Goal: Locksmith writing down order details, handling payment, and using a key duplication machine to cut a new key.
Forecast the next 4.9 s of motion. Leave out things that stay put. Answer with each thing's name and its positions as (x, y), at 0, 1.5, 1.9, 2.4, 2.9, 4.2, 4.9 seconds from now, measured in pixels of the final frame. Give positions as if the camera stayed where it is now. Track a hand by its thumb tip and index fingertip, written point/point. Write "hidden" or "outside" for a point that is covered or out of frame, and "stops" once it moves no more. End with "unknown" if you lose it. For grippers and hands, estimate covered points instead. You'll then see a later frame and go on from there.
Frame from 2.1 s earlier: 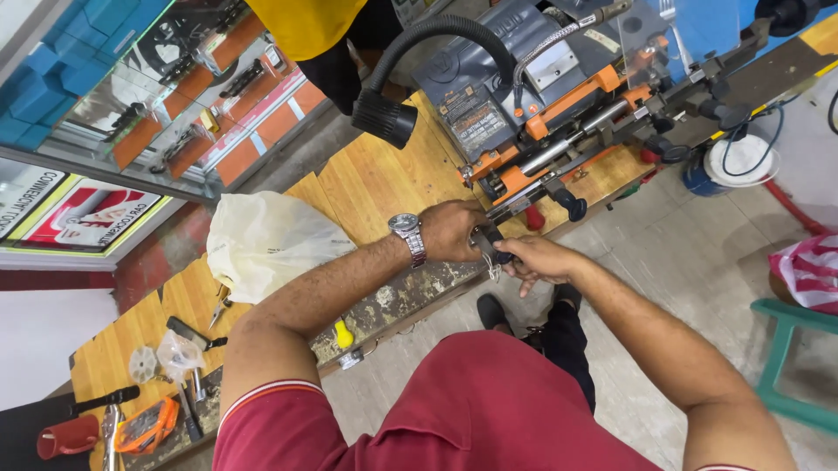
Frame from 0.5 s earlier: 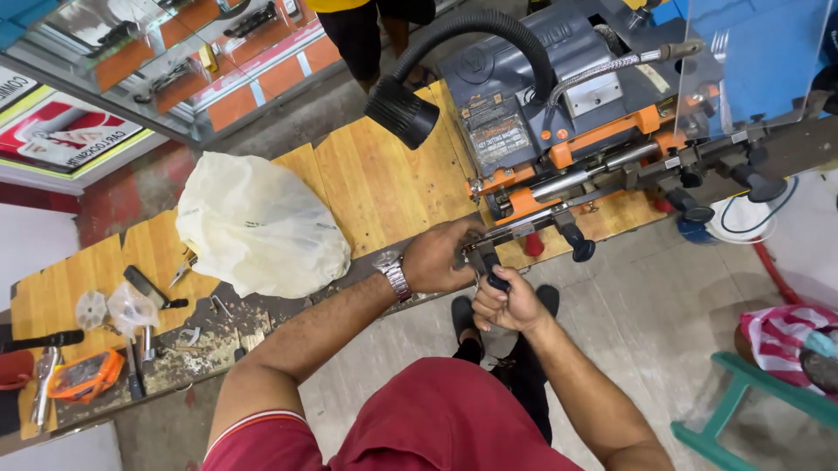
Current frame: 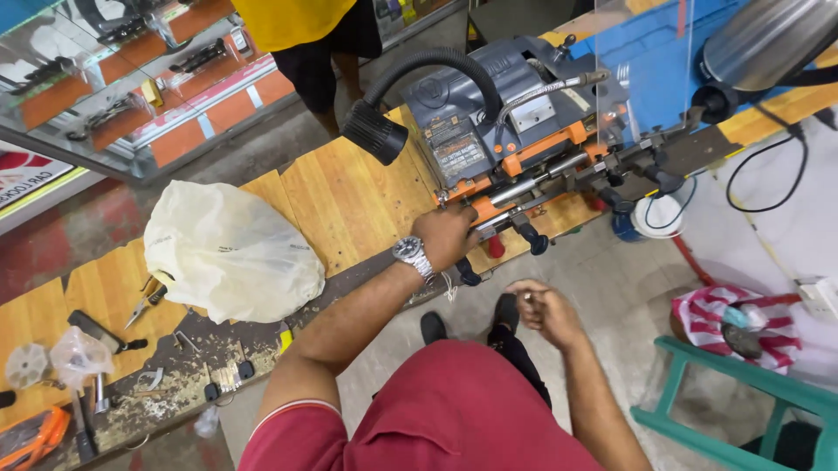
silver key blank: hidden hidden (525, 215) (529, 229) (528, 235) (507, 214) (506, 219)
left hand: (475, 235)/(473, 220) (500, 224)/(508, 216) (517, 226)/(520, 203) (520, 237)/(523, 210) (520, 239)/(520, 217) (500, 218)/(501, 200) (502, 226)/(512, 210)
right hand: (531, 296)/(508, 288) (561, 236)/(551, 227) (539, 221)/(536, 205) (538, 231)/(538, 220) (540, 235)/(539, 223) (551, 238)/(549, 222) (549, 219)/(546, 205)

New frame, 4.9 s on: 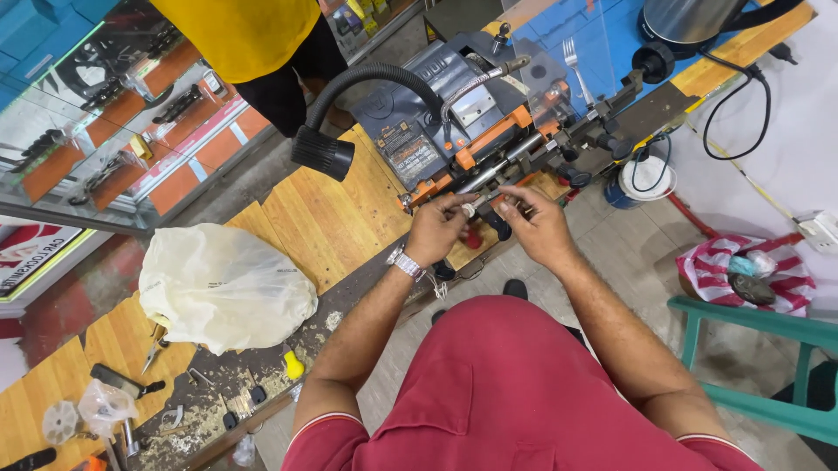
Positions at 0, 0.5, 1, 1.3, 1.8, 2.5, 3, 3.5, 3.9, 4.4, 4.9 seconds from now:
left hand: (466, 217)/(474, 200) (465, 219)/(477, 207) (468, 220)/(481, 207) (468, 220)/(481, 207) (469, 221)/(482, 208) (468, 233)/(469, 197) (468, 227)/(485, 208) stops
right hand: (505, 203)/(500, 190) (526, 229)/(519, 219) (506, 221)/(510, 237) (501, 225)/(514, 242) (503, 223)/(509, 246) (512, 219)/(496, 242) (509, 219)/(495, 242) (500, 230)/(497, 243) (500, 239)/(506, 247) (505, 225)/(506, 246) (501, 228)/(497, 249)

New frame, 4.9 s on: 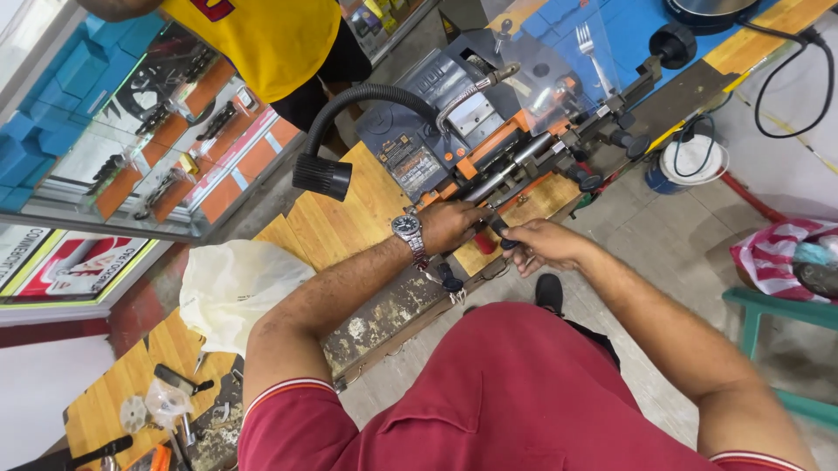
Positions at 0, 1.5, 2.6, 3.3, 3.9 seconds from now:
black clamp knob: (507, 237) (501, 228) (513, 218) (506, 235) (504, 238)
left hand: (474, 233)/(490, 212) (473, 263)/(448, 220) (480, 257)/(465, 212) (472, 259)/(464, 219) (530, 242)/(491, 233)
right hand: (503, 234)/(501, 255) (507, 222)/(491, 242) (512, 210)/(508, 232) (510, 232)/(496, 247) (511, 231)/(494, 246)

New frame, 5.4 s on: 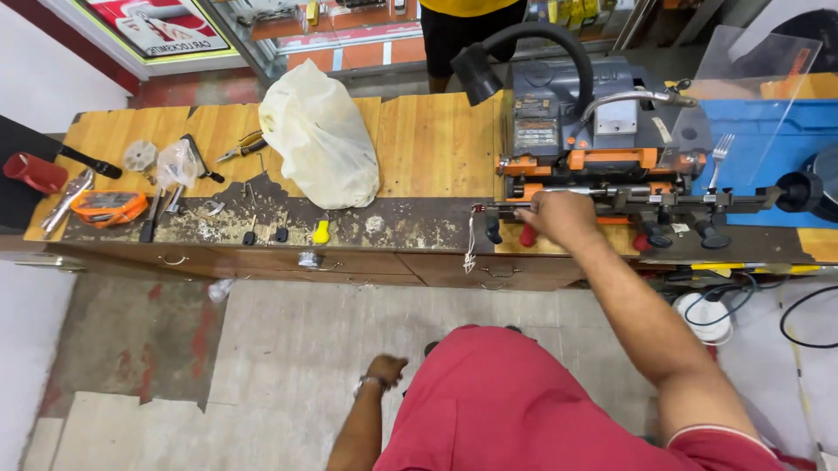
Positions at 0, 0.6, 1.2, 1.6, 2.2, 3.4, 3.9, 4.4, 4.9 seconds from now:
clear plastic safety shield: (746, 111) (746, 111) (672, 191) (590, 194) (625, 191) stops
key machine carriage with red handle: (517, 209) (517, 209) (517, 209) (517, 209) (520, 212) (532, 194) (532, 190) stops
left hand: (410, 361)/(404, 376) (403, 361)/(404, 370) (419, 370)/(411, 378) (413, 357)/(411, 368) (512, 250)/(467, 195) (531, 191)/(494, 126) (529, 174)/(485, 123) (528, 161)/(487, 120) (532, 161)/(491, 122)
right hand: (518, 212)/(539, 220) (629, 205)/(625, 218) (729, 177)/(703, 158) (598, 229)/(593, 204) (779, 232)/(755, 223) unknown

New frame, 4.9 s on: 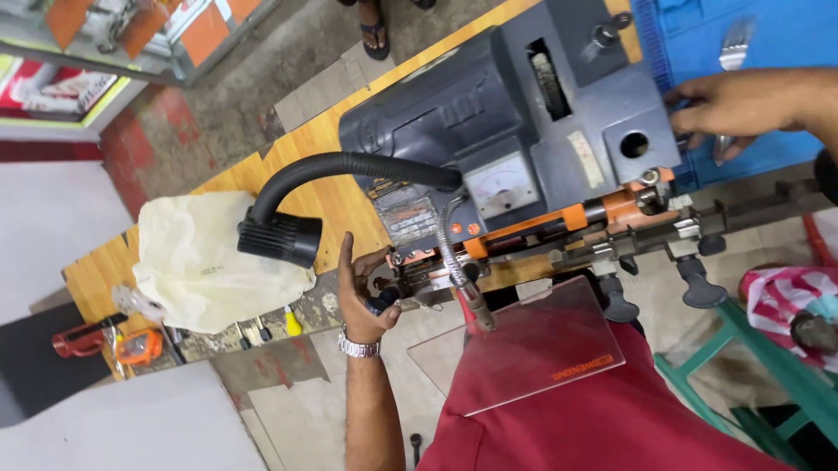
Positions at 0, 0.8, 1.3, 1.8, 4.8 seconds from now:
key machine carriage with red handle: (433, 279) (441, 293) (435, 301) (427, 303) (425, 286)
left hand: (401, 308)/(345, 238) (413, 327)/(365, 255) (420, 340)/(358, 264) (416, 343)/(352, 266) (414, 315)/(349, 248)
right hand: (658, 123)/(665, 103) (669, 86)/(665, 69) outside outside unknown

